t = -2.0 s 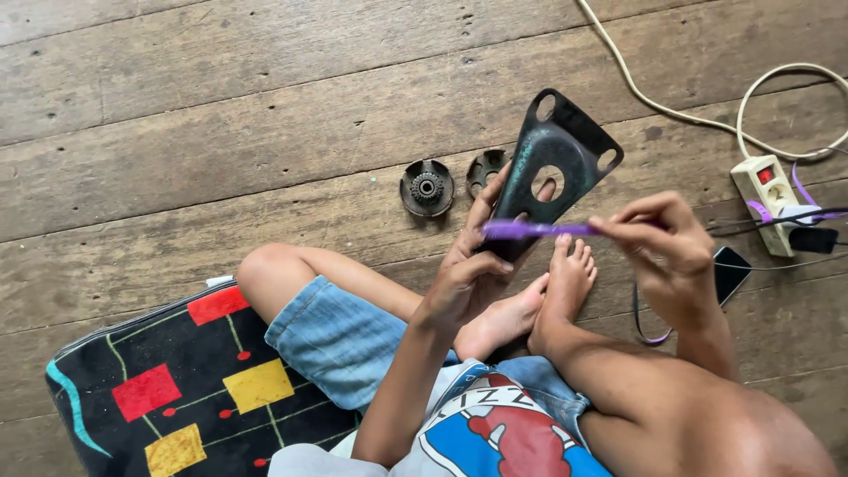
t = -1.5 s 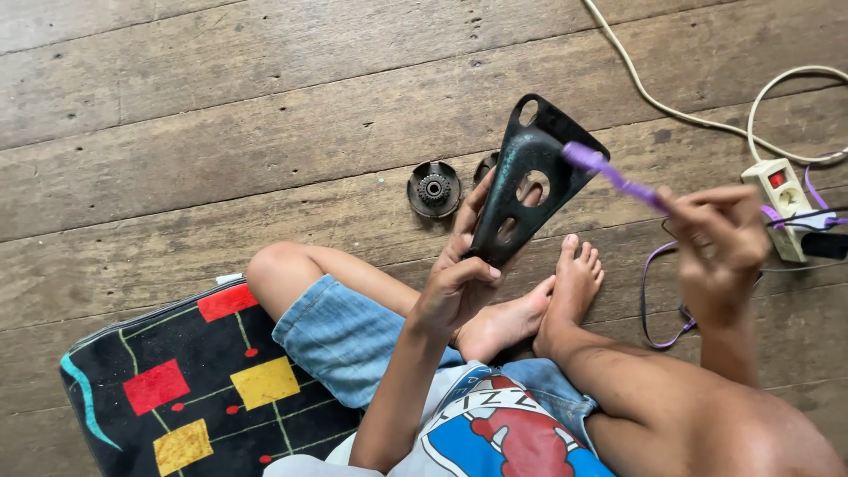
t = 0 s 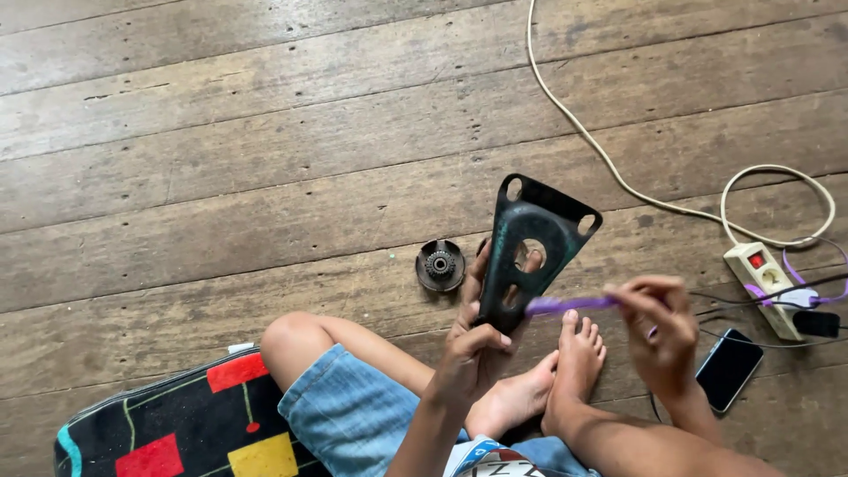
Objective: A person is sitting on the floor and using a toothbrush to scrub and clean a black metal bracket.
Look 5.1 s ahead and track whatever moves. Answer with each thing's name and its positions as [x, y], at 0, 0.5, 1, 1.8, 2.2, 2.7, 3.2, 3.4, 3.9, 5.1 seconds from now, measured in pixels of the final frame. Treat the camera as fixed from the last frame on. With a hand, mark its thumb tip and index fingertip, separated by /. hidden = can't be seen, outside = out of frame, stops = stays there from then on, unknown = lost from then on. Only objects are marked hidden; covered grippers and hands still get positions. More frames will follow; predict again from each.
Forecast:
black metal bracket: [530, 249] [552, 259] [544, 261] [559, 270] [543, 271] [530, 275] [531, 295] [541, 308] [542, 303] [540, 319]
purple toothbrush: [594, 303] [605, 289] [576, 290] [593, 306] [597, 265] [562, 273] [578, 283] [578, 296] [572, 299] [617, 266]
left hand: [501, 350]/[491, 246] [515, 355]/[517, 252] [511, 353]/[518, 255] [514, 361]/[525, 264] [504, 360]/[510, 264] [499, 363]/[501, 262] [498, 373]/[516, 282] [499, 374]/[509, 284] [500, 374]/[506, 280] [505, 381]/[506, 290]
right hand: [617, 303]/[611, 291] [631, 300]/[632, 283] [617, 315]/[610, 295] [640, 280]/[649, 278] [628, 270]/[632, 266] [620, 253]/[618, 260] [629, 257]/[625, 268] [621, 256]/[630, 272] [615, 248]/[629, 260] [633, 229]/[644, 244]

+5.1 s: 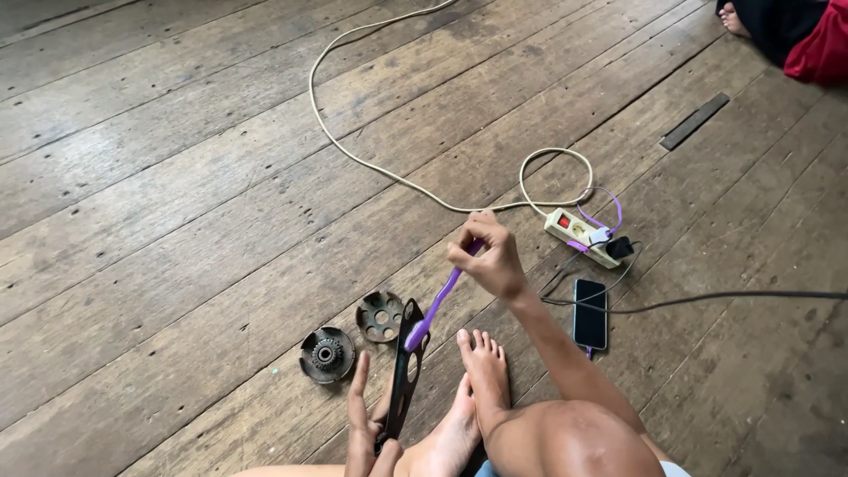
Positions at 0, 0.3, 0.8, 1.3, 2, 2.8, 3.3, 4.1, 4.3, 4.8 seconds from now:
black metal bracket: [404, 371] [404, 371] [392, 370] [396, 373] [398, 367] [398, 376] [362, 375] [396, 379] [412, 380] [384, 370]
purple toothbrush: [444, 291] [440, 297] [418, 325] [423, 321] [426, 310] [432, 300] [439, 299] [450, 297] [453, 296] [443, 296]
left hand: [398, 450]/[363, 360] [396, 460]/[363, 360] [381, 458]/[381, 365] [384, 464]/[372, 364] [388, 461]/[370, 360] [388, 474]/[366, 368] [362, 476]/[334, 375] outside/[368, 379] outside/[394, 382] [381, 470]/[358, 375]
right hand: [440, 256]/[454, 264] [439, 259]/[450, 268] [425, 267]/[438, 277] [431, 270]/[444, 280] [435, 265]/[449, 277] [440, 268]/[454, 278] [445, 271]/[459, 281] [456, 261]/[469, 274] [458, 258]/[470, 272] [452, 271]/[465, 284]

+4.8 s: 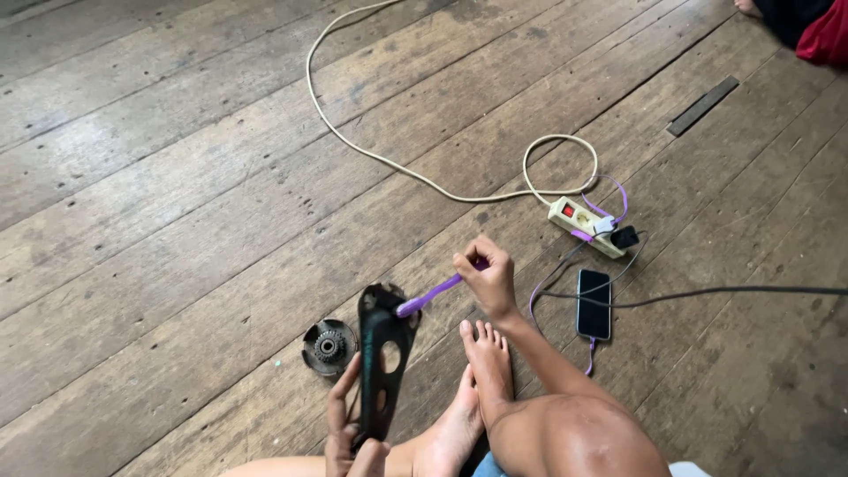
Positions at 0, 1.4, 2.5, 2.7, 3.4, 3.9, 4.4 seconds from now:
black metal bracket: [383, 360] [383, 327] [395, 329] [392, 334] [389, 336] [370, 333] [365, 335]
purple toothbrush: [443, 286] [427, 327] [457, 289] [429, 339] [438, 316] [421, 337] [445, 290]
left hand: [379, 459]/[356, 364] [381, 416]/[351, 331] [398, 430]/[356, 337] [382, 427]/[361, 334] [391, 436]/[354, 339] [385, 435]/[337, 338] [376, 432]/[331, 344]
right hand: [453, 261]/[465, 275] [440, 272]/[455, 284] [447, 258]/[463, 271] [435, 280]/[450, 288] [447, 271]/[460, 282] [437, 279]/[450, 290] [452, 261]/[464, 276]

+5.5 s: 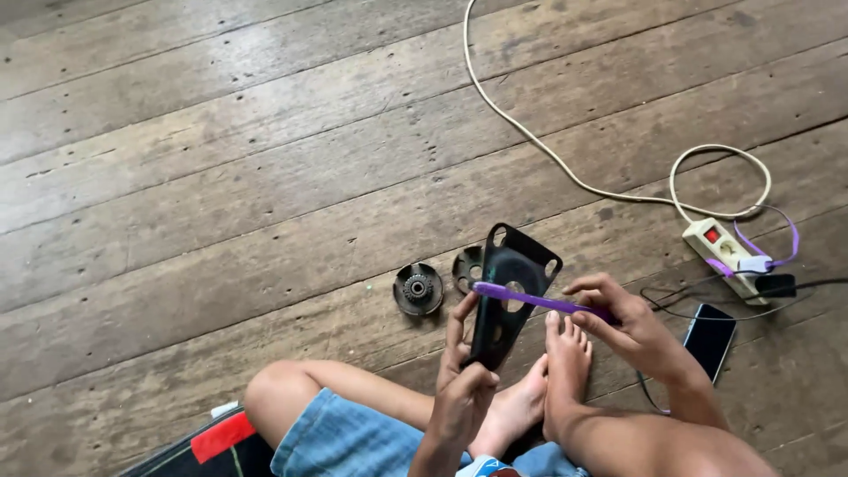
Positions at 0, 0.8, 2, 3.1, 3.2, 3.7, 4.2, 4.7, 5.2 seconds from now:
black metal bracket: [510, 291] [507, 278] [515, 276] [543, 290] [542, 296] [525, 293] [517, 284] [519, 287] [496, 281]
purple toothbrush: [547, 303] [577, 269] [568, 290] [575, 327] [565, 341] [586, 289] [539, 342] [557, 314] [565, 296]
left hand: [488, 382]/[474, 289] [484, 368]/[467, 275] [489, 362]/[477, 270] [503, 380]/[504, 282] [502, 383]/[504, 285] [494, 377]/[489, 284] [491, 364]/[481, 276] [487, 372]/[481, 280] [476, 369]/[462, 277]
right hand: [577, 319]/[570, 293] [595, 311]/[587, 286] [594, 315]/[585, 293] [616, 336]/[617, 332] [606, 342]/[606, 336] [601, 323]/[598, 321] [577, 335]/[579, 333] [580, 327]/[581, 324] [582, 321]/[573, 320]

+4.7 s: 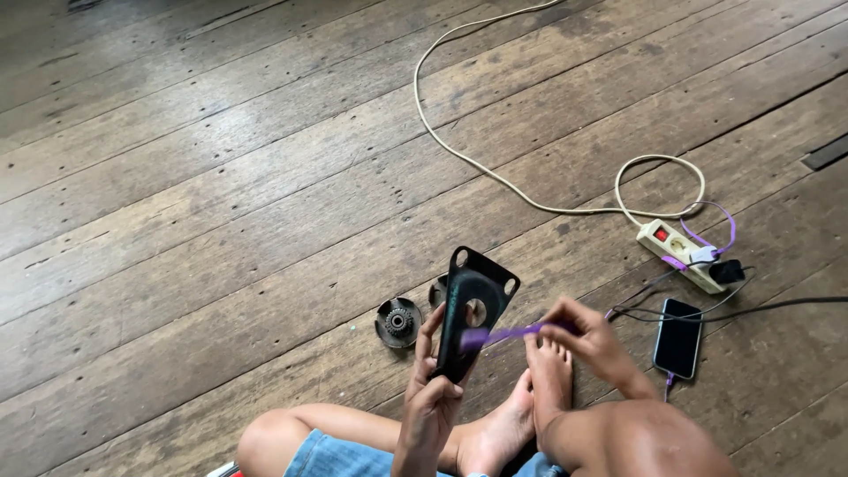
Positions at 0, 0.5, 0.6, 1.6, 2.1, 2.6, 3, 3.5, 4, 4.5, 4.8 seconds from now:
black metal bracket: [473, 309] [450, 307] [448, 306] [447, 301] [458, 299] [455, 302] [436, 305] [438, 305] [438, 302] [439, 298] [445, 295]
purple toothbrush: [519, 330] [524, 312] [514, 322] [530, 323] [516, 344] [519, 321] [520, 306] [527, 298] [513, 336] [528, 314] [528, 310]
left hand: [455, 395]/[438, 308] [444, 395]/[420, 308] [444, 392]/[417, 307] [441, 391]/[415, 301] [448, 388]/[423, 299] [448, 390]/[418, 302] [440, 391]/[402, 306] [442, 388]/[402, 306] [437, 389]/[399, 305] [439, 386]/[403, 299] [442, 385]/[408, 297]
right hand: [541, 338]/[543, 336] [542, 333]/[536, 334] [541, 339]/[535, 341] [553, 332]/[544, 322] [544, 336]/[534, 335] [542, 329]/[536, 321] [544, 324]/[537, 313] [550, 322]/[542, 311] [551, 335]/[538, 325] [562, 319]/[549, 311] [557, 323]/[545, 311]

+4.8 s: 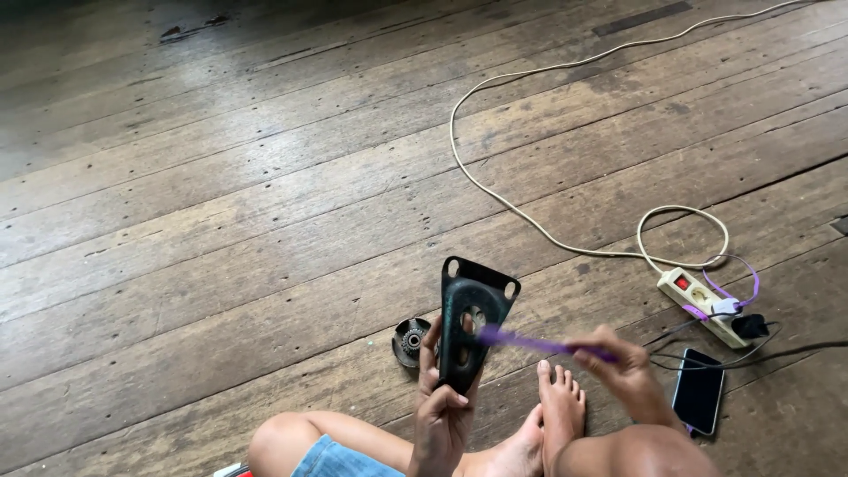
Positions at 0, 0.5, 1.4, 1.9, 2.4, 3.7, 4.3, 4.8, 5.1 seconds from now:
black metal bracket: [472, 319] [475, 327] [515, 322] [516, 322] [543, 336] [544, 339] [544, 330] [482, 319] [476, 310]
purple toothbrush: [549, 346] [546, 362] [561, 370] [602, 336] [645, 342] [594, 352] [610, 323] [532, 330] [528, 336]
left hand: [462, 407]/[436, 318] [463, 411]/[440, 320] [489, 413]/[480, 315] [491, 416]/[480, 319] [509, 433]/[505, 324] [519, 432]/[507, 327] [516, 426]/[505, 324] [472, 416]/[450, 318] [456, 409]/[440, 311]
right hand: [577, 361]/[566, 348] [578, 368]/[566, 354] [589, 369]/[577, 358] [628, 356]/[620, 339] [674, 371]/[665, 360] [615, 379]/[613, 367] [632, 355]/[631, 344] [579, 316]/[574, 309] [568, 327]/[567, 314]

